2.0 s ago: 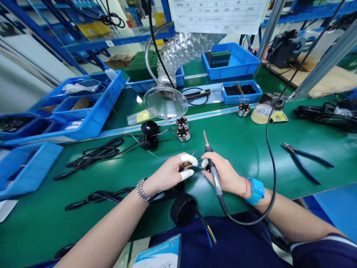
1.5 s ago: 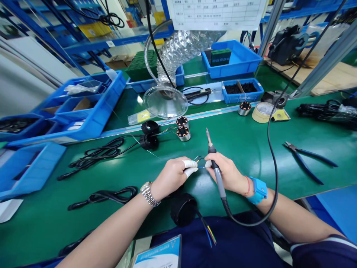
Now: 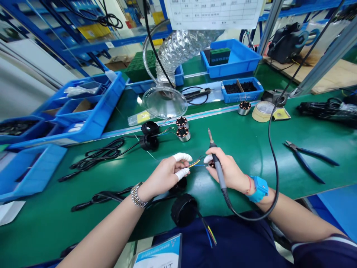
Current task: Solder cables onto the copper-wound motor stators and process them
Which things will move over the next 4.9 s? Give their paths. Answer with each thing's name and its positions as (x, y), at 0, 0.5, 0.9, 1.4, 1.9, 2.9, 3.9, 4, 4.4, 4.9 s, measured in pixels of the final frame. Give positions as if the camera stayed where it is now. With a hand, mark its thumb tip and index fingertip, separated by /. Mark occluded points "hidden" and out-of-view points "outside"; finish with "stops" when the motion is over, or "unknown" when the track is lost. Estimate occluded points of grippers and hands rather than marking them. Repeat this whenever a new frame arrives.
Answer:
soldering iron: (218, 167) (201, 176) (214, 174) (218, 170) (219, 168) (249, 161) (190, 154) (190, 152) (249, 112) (237, 127)
copper-wound motor stator: (211, 162) (212, 162) (212, 162) (212, 162) (212, 162) (212, 162) (179, 148) (180, 146) (184, 146) (184, 146)
copper-wound motor stator: (244, 108) (244, 108) (244, 108) (244, 108) (244, 108) (244, 108) (244, 108) (244, 108) (243, 107) (230, 129)
black cable with round cap: (119, 196) (117, 198) (118, 198) (124, 195) (123, 196) (129, 198) (90, 172) (93, 169) (104, 170) (104, 170)
thin solder wire: (144, 147) (139, 150) (140, 150) (144, 148) (143, 149) (96, 144) (10, 157) (14, 151) hidden hidden
left hand: (190, 170)/(192, 161) (191, 169)/(194, 164) (194, 173)/(201, 167) (203, 169)/(203, 171) (202, 169)/(204, 170) (120, 173)/(131, 162) (75, 174)/(78, 169) (78, 171)/(81, 168) unknown
right hand: (209, 168)/(205, 156) (195, 171)/(188, 163) (209, 172)/(201, 162) (211, 170)/(207, 158) (210, 169)/(207, 158) (238, 158)/(237, 146) (186, 153)/(181, 147) (184, 152)/(178, 145) (242, 116)/(243, 104) (229, 133)/(231, 119)

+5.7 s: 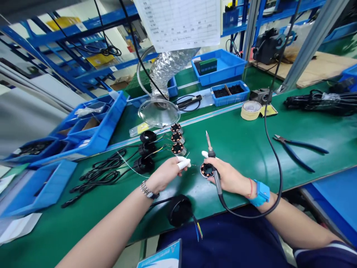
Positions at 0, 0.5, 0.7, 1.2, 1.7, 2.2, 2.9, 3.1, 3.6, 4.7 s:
soldering iron: (215, 171) (213, 174) (213, 174) (213, 175) (212, 175) (212, 176) (214, 170) (225, 176) (212, 186) (205, 191)
black cable with round cap: (162, 201) (162, 201) (162, 201) (162, 201) (162, 201) (162, 201) (109, 233) (114, 225) (118, 226) (121, 215)
thin solder wire: (128, 165) (134, 164) (138, 166) (134, 161) (138, 164) (141, 165) (121, 160) (105, 166) (108, 168) (11, 223)
left hand: (192, 161)/(189, 169) (200, 162)/(192, 169) (199, 160)/(194, 166) (195, 166)/(189, 172) (195, 165)/(192, 172) (204, 175)/(197, 181) (185, 197)/(190, 199) (179, 185)/(184, 191) (181, 192)/(179, 192) (95, 222)/(103, 204)
right hand: (210, 179)/(204, 165) (210, 179)/(204, 167) (209, 178)/(203, 166) (210, 177)/(203, 167) (208, 176)/(202, 166) (207, 177)/(203, 166) (206, 177)/(205, 163) (211, 176)/(210, 166) (200, 189)/(199, 175) (196, 191)/(193, 184)

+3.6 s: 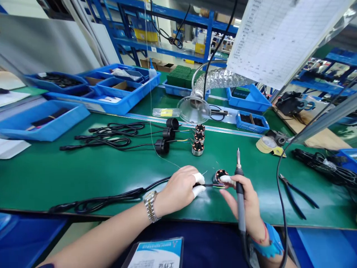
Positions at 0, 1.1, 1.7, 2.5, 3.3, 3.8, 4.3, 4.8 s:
soldering iron: (240, 194) (230, 195) (232, 198) (240, 193) (227, 194) (237, 182) (230, 185) (258, 180)
black cable with round cap: (134, 194) (133, 184) (128, 187) (128, 186) (131, 185) (133, 183) (137, 181) (139, 180)
thin solder wire: (152, 138) (42, 144) (154, 143) (150, 133) (151, 132) (154, 131) (158, 127) (157, 129)
left hand: (204, 187)/(201, 187) (107, 181)/(117, 166) (205, 199)/(207, 201) (201, 188)/(197, 197) (203, 189)/(198, 197) (204, 178)/(201, 183) (206, 171)/(201, 174) (205, 171)/(204, 174)
right hand: (224, 192)/(231, 180) (218, 192)/(221, 184) (210, 198)/(220, 184) (217, 191)/(225, 180) (212, 192)/(214, 181) (220, 181)/(225, 168) (220, 193)/(219, 175) (240, 175)/(235, 171)

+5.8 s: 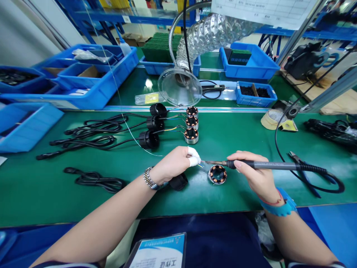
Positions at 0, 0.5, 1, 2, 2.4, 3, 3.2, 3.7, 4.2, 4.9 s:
soldering iron: (255, 165) (255, 164) (261, 163) (241, 171) (224, 176) (231, 175) (230, 177) (229, 180) (230, 175) (223, 177)
black cable with round cap: (120, 184) (121, 184) (121, 184) (120, 185) (111, 186) (111, 192) (112, 192) (113, 191) (114, 190) (115, 189)
left hand: (200, 163)/(198, 166) (201, 163)/(199, 166) (200, 164)/(199, 166) (200, 163)/(200, 166) (197, 167)/(198, 173) (198, 175)/(199, 179) (198, 177)/(200, 179) (197, 169)/(196, 177) (199, 170)/(198, 177) (197, 169)/(196, 174)
right hand: (235, 162)/(231, 161) (234, 162)/(229, 161) (238, 160)/(233, 159) (223, 169)/(223, 161) (209, 172)/(205, 164) (206, 174)/(213, 158) (206, 176)/(212, 160) (206, 176)/(213, 160) (207, 170)/(212, 156) (208, 172)/(208, 159)

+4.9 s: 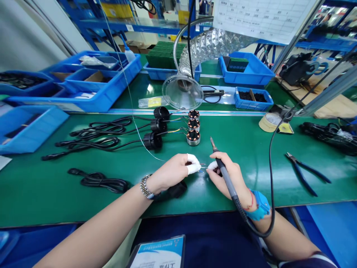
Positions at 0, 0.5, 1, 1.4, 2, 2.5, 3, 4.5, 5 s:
soldering iron: (225, 175) (260, 177) (257, 175) (255, 173) (255, 173) (263, 172) (246, 177) (230, 183) (242, 186)
copper-wound motor stator: (216, 170) (217, 174) (217, 174) (217, 174) (217, 174) (217, 174) (218, 174) (220, 178) (218, 174)
left hand: (201, 168)/(199, 173) (200, 172)/(199, 176) (201, 171)/(199, 175) (202, 170)/(198, 175) (202, 170)/(198, 175) (201, 172)/(198, 176) (200, 172)/(199, 176) (205, 179)/(208, 181) (206, 176)/(205, 183)
right hand: (211, 170)/(211, 158) (241, 173)/(233, 171) (237, 174)/(231, 171) (235, 172)/(229, 171) (235, 172)/(229, 169) (242, 168)/(236, 163) (228, 172)/(229, 167) (211, 181)/(215, 171) (225, 185)/(227, 175)

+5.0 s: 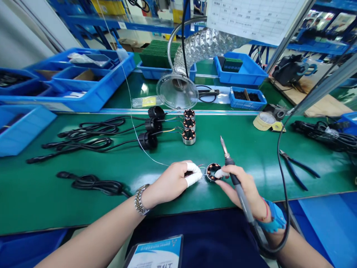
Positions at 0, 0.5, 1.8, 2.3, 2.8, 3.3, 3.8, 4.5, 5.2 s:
soldering iron: (237, 182) (219, 173) (227, 173) (240, 179) (262, 197) (259, 196) (259, 196) (264, 195) (259, 195)
right hand: (220, 182)/(221, 172) (209, 173)/(205, 158) (213, 177)/(214, 163) (227, 177)/(225, 167) (242, 192)/(233, 185) (239, 190)/(229, 183) (237, 191)/(228, 184) (244, 190)/(234, 183) (239, 190)/(229, 184)

